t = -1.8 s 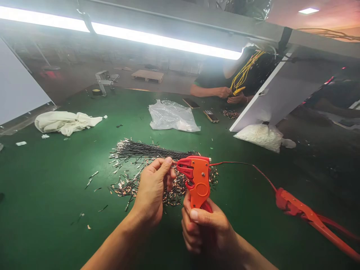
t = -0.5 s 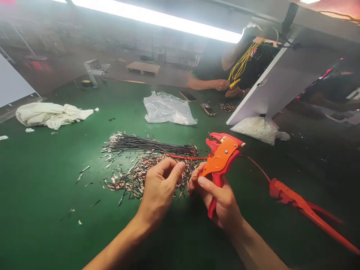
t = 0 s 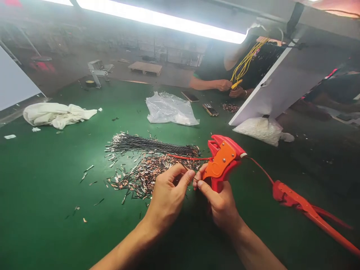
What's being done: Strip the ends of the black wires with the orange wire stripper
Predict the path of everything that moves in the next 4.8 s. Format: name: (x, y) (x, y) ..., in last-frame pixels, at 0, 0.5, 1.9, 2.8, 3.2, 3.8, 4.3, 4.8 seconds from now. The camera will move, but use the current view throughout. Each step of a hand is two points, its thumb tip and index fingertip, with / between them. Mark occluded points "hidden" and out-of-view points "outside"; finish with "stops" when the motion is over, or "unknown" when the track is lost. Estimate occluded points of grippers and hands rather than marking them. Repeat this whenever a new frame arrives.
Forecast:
orange wire stripper: (218, 168) (220, 166) (210, 172) (202, 184) (203, 183) (207, 171) (204, 178) (205, 179)
thin black wire: (183, 170) (186, 177) (112, 183) (123, 182) (122, 183) (122, 195) (131, 193) (143, 202)
left hand: (194, 173)/(192, 186) (196, 182)/(199, 192) (175, 167)/(180, 165) (173, 163)/(180, 164) (174, 165)/(179, 167) (176, 168)/(181, 174) (183, 171)/(187, 176) (189, 180)/(196, 183)
right hand: (198, 180)/(199, 176) (200, 179)/(203, 174) (206, 198)/(194, 183) (196, 215)/(184, 202) (194, 206)/(186, 204) (203, 192)/(192, 185) (196, 204)/(188, 194) (193, 194)/(192, 203)

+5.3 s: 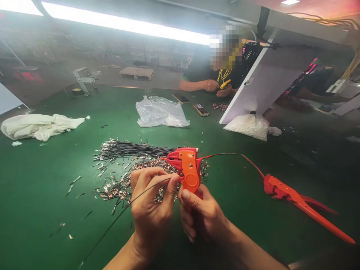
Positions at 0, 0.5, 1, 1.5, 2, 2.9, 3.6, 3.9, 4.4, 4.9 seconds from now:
orange wire stripper: (191, 181) (193, 172) (201, 171) (189, 173) (189, 181) (186, 188) (191, 189) (193, 184) (185, 184) (210, 165)
thin black wire: (128, 205) (122, 189) (114, 196) (89, 189) (92, 175) (116, 165) (120, 164) (120, 162) (123, 161) (161, 167)
left hand: (174, 178)/(177, 181) (170, 175)/(171, 181) (172, 175)/(173, 185) (153, 161)/(152, 166) (143, 151)/(142, 155) (155, 156)/(154, 160) (159, 158)/(158, 163) (158, 157)/(159, 162) (150, 155)/(152, 164) (180, 175)/(181, 183)
right hand: (181, 192)/(185, 208) (189, 182)/(181, 184) (196, 197)/(183, 183) (185, 211)/(174, 186) (190, 221)/(164, 196) (184, 222)/(165, 206) (179, 209)/(182, 220) (183, 198)/(185, 217) (185, 203)/(170, 201) (193, 181)/(193, 172)

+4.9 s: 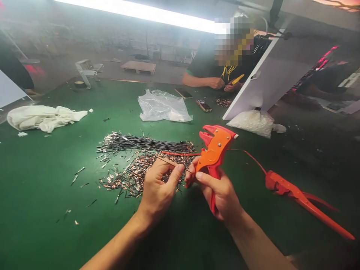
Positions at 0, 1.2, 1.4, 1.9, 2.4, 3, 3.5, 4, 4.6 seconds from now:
orange wire stripper: (212, 158) (215, 161) (213, 162) (215, 157) (218, 156) (217, 157) (210, 160) (198, 175) (199, 174)
thin black wire: (163, 160) (156, 169) (152, 174) (149, 166) (138, 183) (131, 186) (127, 195) (89, 196) (113, 207)
left hand: (182, 167)/(183, 175) (189, 175)/(192, 177) (188, 175)/(192, 177) (181, 169)/(184, 171) (181, 168)/(184, 166) (178, 167)/(181, 162) (177, 169)/(182, 168) (147, 158)/(155, 157) (163, 166)/(169, 169)
right hand: (195, 174)/(195, 166) (195, 174)/(196, 170) (196, 173)/(197, 170) (203, 168)/(202, 161) (203, 165)/(204, 162) (200, 169)/(198, 163) (202, 180)/(192, 167) (198, 210)/(175, 192) (199, 207)/(176, 191)

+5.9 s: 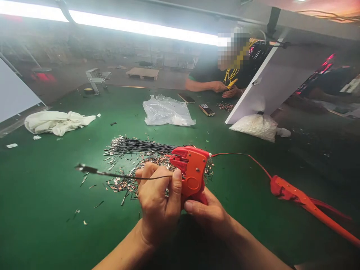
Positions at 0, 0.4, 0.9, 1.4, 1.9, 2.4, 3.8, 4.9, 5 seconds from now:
orange wire stripper: (192, 184) (194, 182) (194, 182) (193, 180) (203, 170) (209, 178) (200, 174) (196, 175) (195, 177)
thin black wire: (130, 177) (135, 166) (153, 189) (138, 173) (134, 183) (165, 220) (189, 224) (176, 220) (179, 220)
left hand: (173, 175)/(177, 193) (176, 177)/(180, 195) (178, 178)/(180, 196) (174, 175)/(178, 191) (179, 178)/(184, 191) (179, 184)/(187, 196) (183, 184)/(189, 185) (176, 182)/(182, 184) (176, 180)/(181, 180)
right hand: (185, 208)/(171, 201) (187, 205)/(173, 201) (182, 194)/(173, 201) (185, 186)/(183, 208) (197, 185)/(187, 185) (207, 200)/(188, 191) (193, 208)/(182, 187) (187, 199)/(177, 181) (183, 199)/(174, 181)

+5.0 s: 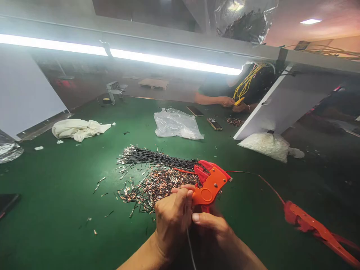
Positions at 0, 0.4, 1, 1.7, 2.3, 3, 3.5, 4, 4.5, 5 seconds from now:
orange wire stripper: (206, 195) (198, 188) (211, 187) (207, 189) (213, 189) (217, 184) (221, 186) (212, 196) (205, 204) (205, 204)
thin black wire: (189, 240) (162, 221) (139, 201) (170, 169) (167, 170) (175, 179) (174, 178) (170, 167) hidden hidden
left hand: (186, 197)/(192, 197) (179, 188)/(184, 191) (176, 181)/(180, 187) (185, 185)/(182, 201) (189, 188)/(184, 205) (189, 186)/(188, 191) (190, 185)/(187, 189) (181, 166)/(177, 174) (172, 163)/(171, 164) (175, 167)/(175, 169)
right hand: (194, 217)/(184, 197) (190, 221)/(176, 196) (194, 203)/(193, 189) (197, 208)/(190, 195) (203, 209)/(195, 195) (208, 201)/(201, 191) (210, 203)/(202, 191) (206, 222)/(191, 206) (197, 229)/(185, 214) (198, 230)/(185, 215)

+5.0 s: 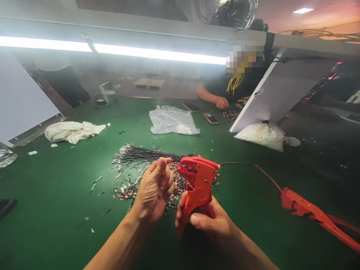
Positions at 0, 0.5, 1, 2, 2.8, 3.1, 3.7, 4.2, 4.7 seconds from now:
thin black wire: hidden hidden (159, 161) (157, 161) (149, 160) (157, 160) (159, 164) stops
left hand: (167, 160)/(169, 163) (170, 162)/(171, 166) (172, 161)/(171, 170) (173, 162)/(172, 168) (171, 159)/(163, 176) (173, 161)/(164, 176) stops
right hand: (192, 221)/(180, 207) (191, 224)/(179, 209) (188, 219)/(186, 217) (190, 208)/(193, 215) (186, 220)/(180, 218) (185, 221)/(180, 217) (186, 220)/(181, 216) (186, 220)/(182, 217) (185, 217)/(185, 225)

